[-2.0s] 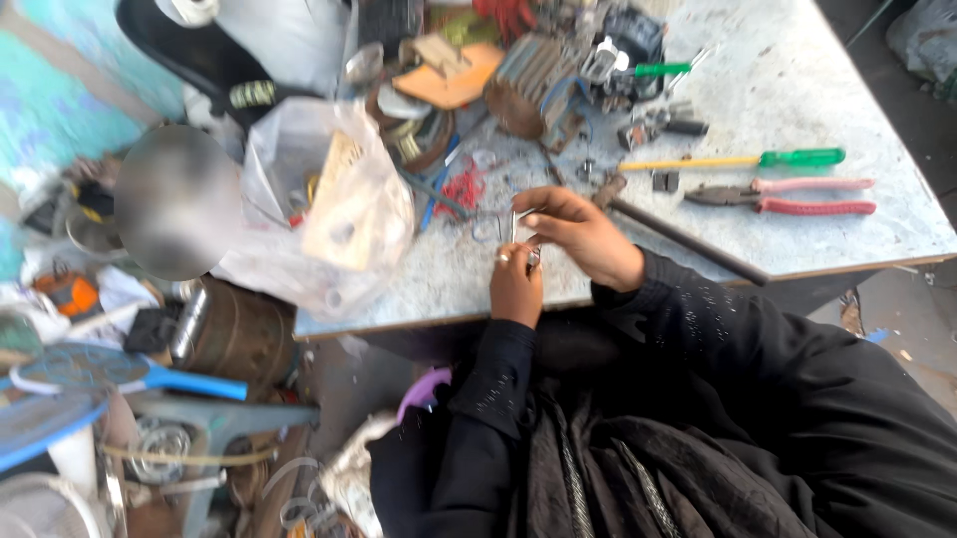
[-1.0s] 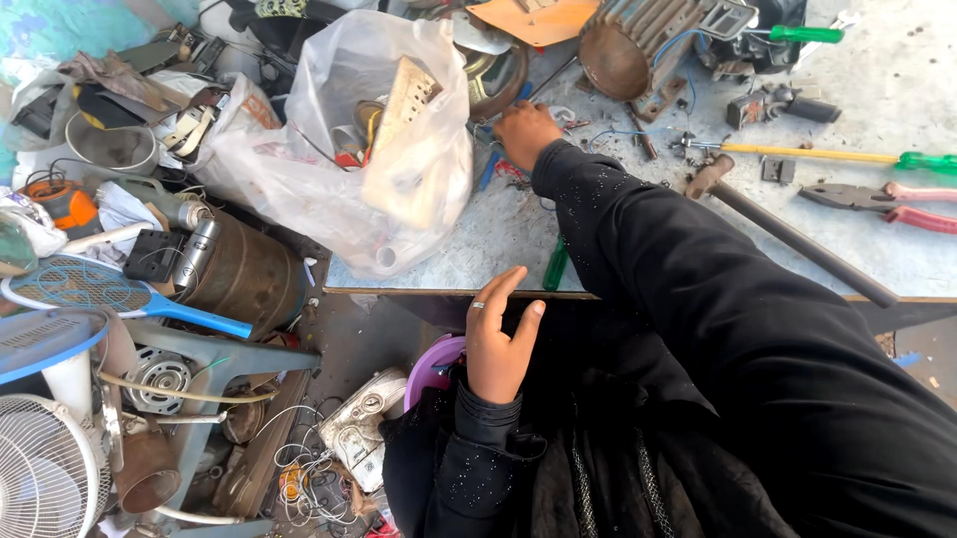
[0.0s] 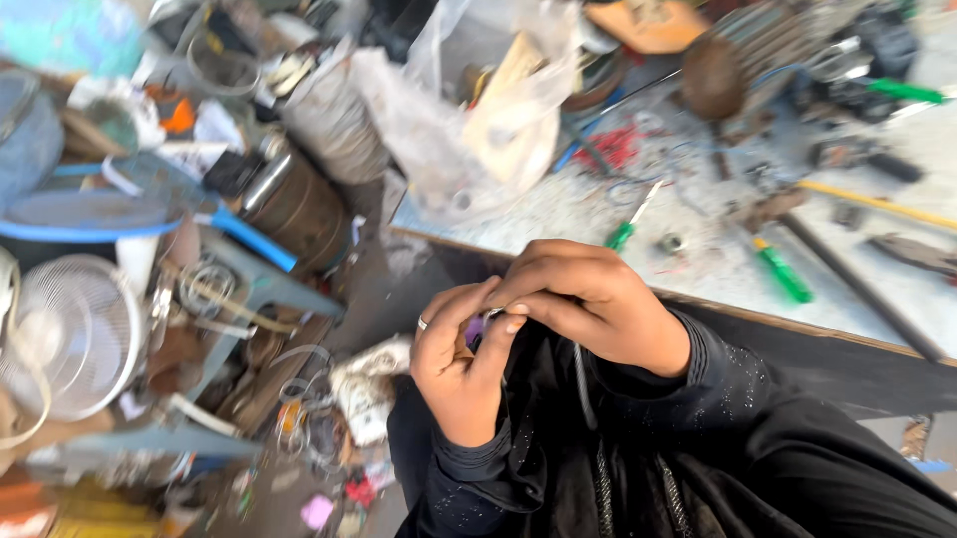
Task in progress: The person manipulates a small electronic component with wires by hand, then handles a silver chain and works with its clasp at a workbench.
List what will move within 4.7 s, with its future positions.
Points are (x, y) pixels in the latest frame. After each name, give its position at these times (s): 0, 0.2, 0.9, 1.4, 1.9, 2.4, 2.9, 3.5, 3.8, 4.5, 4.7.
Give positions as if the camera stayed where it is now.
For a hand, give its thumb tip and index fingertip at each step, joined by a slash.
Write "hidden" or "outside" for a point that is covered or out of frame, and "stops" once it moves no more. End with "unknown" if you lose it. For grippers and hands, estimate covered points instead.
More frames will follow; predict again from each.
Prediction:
silver twisted chain: (495, 311) (498, 322) (483, 324) (484, 324) (488, 324) (522, 287) (560, 264) (481, 295) (469, 298) (486, 317) (490, 321)
left hand: (516, 313)/(489, 283) (483, 338)/(467, 323) (473, 338)/(463, 326) (462, 338)/(461, 325) (460, 334)/(471, 330) (507, 333)/(534, 316) (489, 331)/(502, 298) (461, 326)/(456, 268) (461, 333)/(437, 268) (494, 323)/(479, 300) (462, 334)/(460, 321)
right hand: (514, 306)/(496, 290) (513, 330)/(498, 308) (502, 314)/(500, 307) (502, 319)/(501, 314) (510, 310)/(511, 319) (546, 238)/(547, 244) (687, 115)/(670, 133) (512, 294)/(500, 283) (481, 341)/(481, 306) (490, 348)/(483, 339) (509, 337)/(499, 316)

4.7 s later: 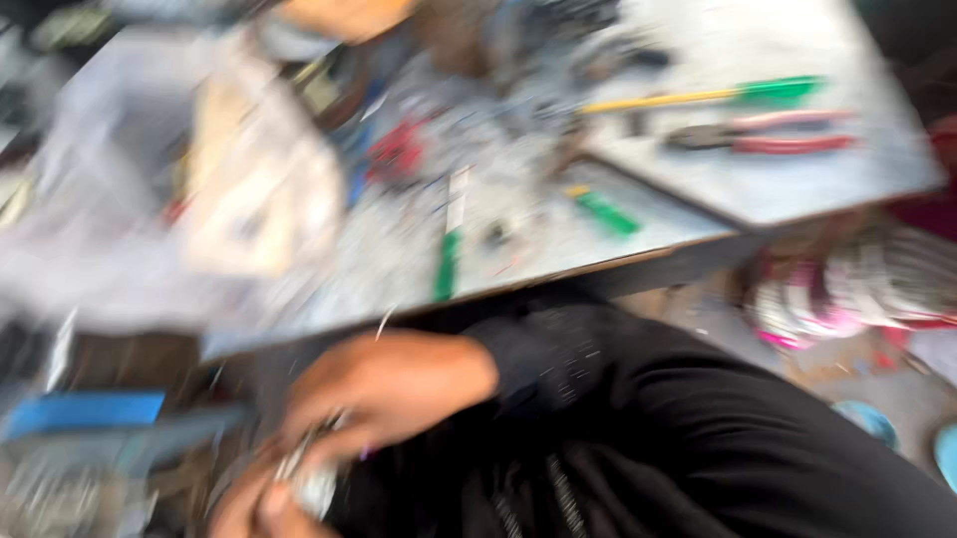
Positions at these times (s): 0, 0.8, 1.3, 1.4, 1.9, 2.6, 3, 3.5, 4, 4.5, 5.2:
silver twisted chain: (307, 445) (302, 432) (307, 433) (307, 436) (307, 437) (287, 411) (279, 393) (316, 420) (315, 445) (303, 461) (304, 461)
left hand: (289, 469)/(286, 450) (292, 461)/(279, 450) (275, 476)/(292, 450) (272, 480)/(296, 455) (279, 482)/(297, 461) (314, 434)/(337, 419) (265, 471)/(289, 452) (306, 461)/(295, 447) (332, 453)/(319, 431) (321, 465)/(304, 455) (323, 462)/(307, 453)
right hand: (316, 470)/(298, 450) (306, 401)/(317, 404) (311, 393)/(334, 403) (310, 394)/(334, 402) (314, 406)/(313, 406) (294, 371)/(229, 343) (372, 171)/(349, 138) (338, 386)/(299, 393) (345, 420)/(270, 429) (329, 440)/(311, 437) (318, 448)/(316, 448)

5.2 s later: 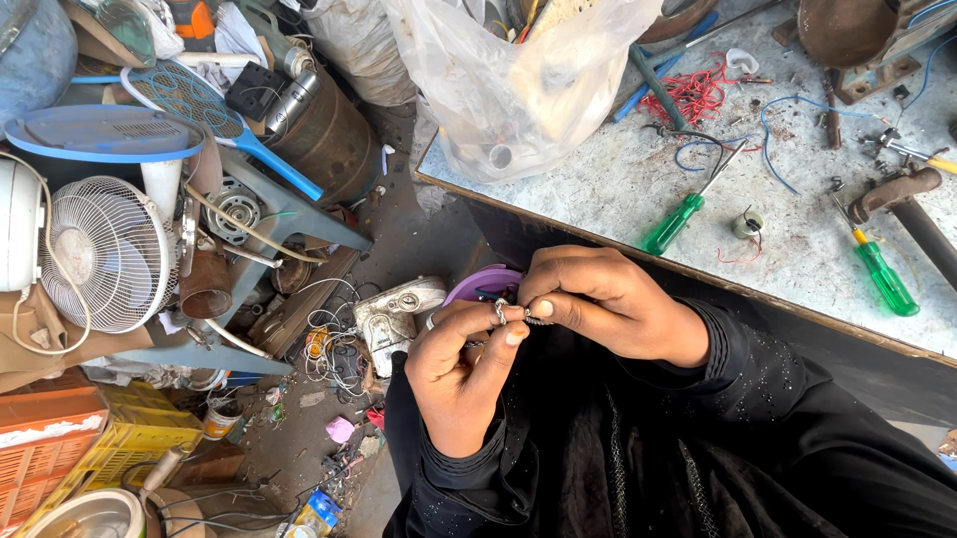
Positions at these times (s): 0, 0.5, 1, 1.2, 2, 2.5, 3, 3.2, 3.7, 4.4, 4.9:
silver twisted chain: (511, 312) (520, 309) (510, 303) (503, 288) (537, 252) (506, 314) (561, 246) (548, 275) (517, 296) (491, 297) (513, 274)
left hand: (520, 324)/(512, 308) (511, 319)/(504, 303) (498, 300)/(493, 293) (495, 298)/(493, 295) (489, 297)/(487, 292) (489, 310)/(485, 302) (496, 318)/(499, 306) (493, 318)/(503, 302) (493, 320)/(493, 290) (498, 311)/(490, 282) (493, 326)/(502, 292)
right hand: (537, 311)/(528, 310) (537, 296)/(530, 294) (507, 314)/(499, 283) (516, 297)/(513, 283) (575, 234)/(561, 220) (505, 319)/(487, 289) (635, 181)/(629, 177) (596, 217)/(576, 217) (517, 319)/(510, 295) (518, 289)/(510, 272) (531, 254)/(525, 241)

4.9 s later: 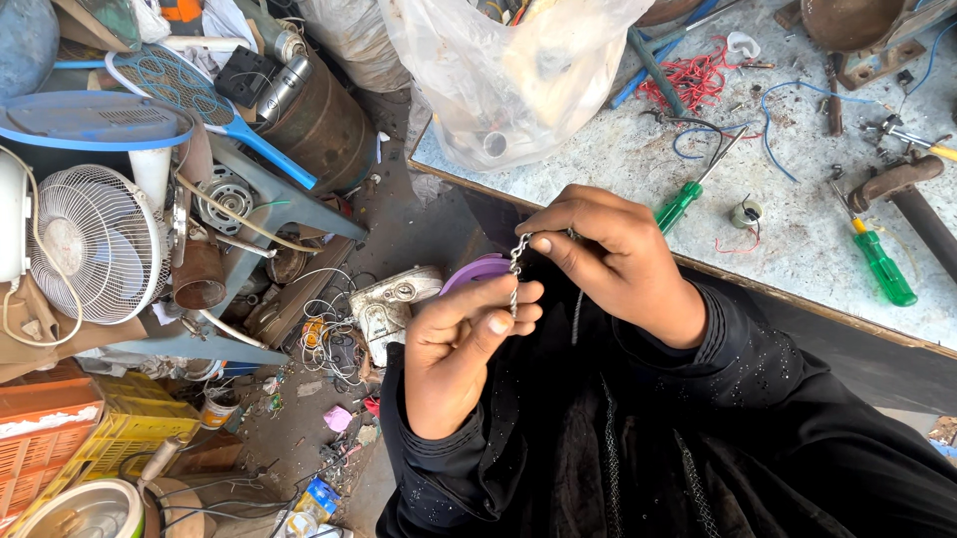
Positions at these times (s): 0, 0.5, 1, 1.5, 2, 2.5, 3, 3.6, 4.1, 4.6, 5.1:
silver twisted chain: (517, 262) (512, 271) (507, 275) (505, 270) (605, 275) (577, 246) (515, 285) (560, 272) (540, 287) (526, 297) (523, 301)
left hand: (497, 315)/(506, 280) (503, 318)/(499, 264) (506, 323)/(495, 268) (516, 312)/(489, 257) (589, 331)/(604, 292) (482, 306)/(511, 270) (495, 330)/(505, 260) (524, 320)/(522, 286) (506, 313)/(517, 309) (510, 312)/(514, 311) (518, 316)/(512, 306)
right hand: (536, 241)/(530, 228) (534, 251)/(521, 237) (530, 260)/(520, 246) (538, 261)/(532, 252) (620, 197)/(608, 197) (628, 160)/(626, 160) (551, 257)/(523, 249) (582, 265)/(566, 262) (555, 279)/(537, 271) (539, 301)/(541, 306) (538, 291)/(540, 313)

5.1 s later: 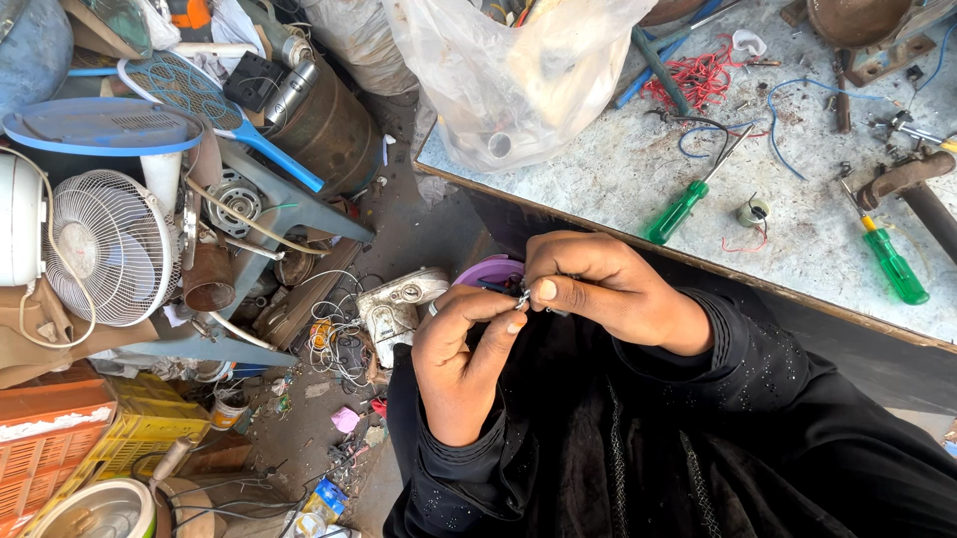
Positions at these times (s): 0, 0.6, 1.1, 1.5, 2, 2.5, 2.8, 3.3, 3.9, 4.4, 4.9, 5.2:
silver twisted chain: (525, 299) (535, 276) (529, 276) (526, 278) (524, 281) (527, 286) (524, 288) (519, 288) (534, 279) (502, 305) (528, 306) (479, 313)
left hand: (520, 313)/(514, 304) (536, 306)/(533, 273) (509, 300)/(516, 284) (491, 299)/(504, 284) (504, 304)/(507, 284) (528, 325)/(512, 283) (516, 315)/(506, 279) (513, 306)/(478, 275) (522, 314)/(505, 296) (488, 305)/(486, 301) (520, 320)/(515, 311) (470, 317)/(468, 304)
right hand: (540, 289)/(542, 310) (559, 262)/(542, 268) (554, 263)/(537, 251) (558, 259)/(540, 249) (553, 270)/(531, 261) (540, 296)/(530, 274) (538, 304)/(524, 280) (530, 328)/(513, 293) (529, 302)/(524, 278) (519, 311)/(515, 292) (524, 284)/(529, 285) (502, 329)/(507, 310)

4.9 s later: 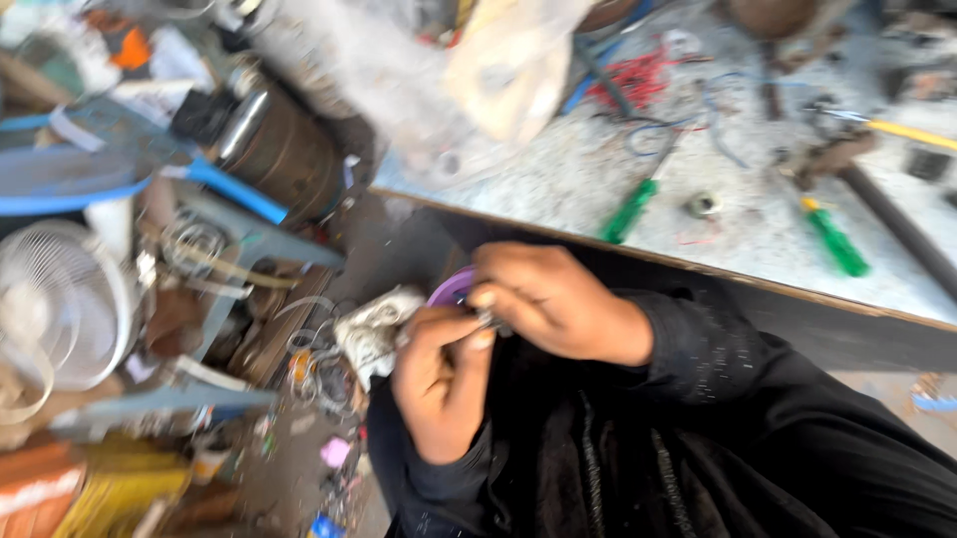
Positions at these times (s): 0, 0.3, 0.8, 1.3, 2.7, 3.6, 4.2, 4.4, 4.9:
silver twisted chain: (487, 317) (440, 329) (458, 323) hidden (460, 314) (446, 331) (505, 284) (540, 263) (569, 251)
left hand: (483, 332)/(476, 323) (434, 333)/(431, 322) (433, 332)/(430, 311) (455, 338)/(443, 316) (449, 334)/(432, 308) (450, 338)/(432, 287) (484, 333)/(497, 303) (482, 335)/(487, 309) (471, 333)/(467, 313)
right hand: (479, 296)/(486, 296) (460, 344)/(466, 324) (461, 343)/(465, 323) (463, 333)/(470, 319) (461, 347)/(439, 308) (466, 343)/(453, 329) (534, 243)/(520, 238) (612, 180)/(595, 177) (739, 126)/(707, 131)

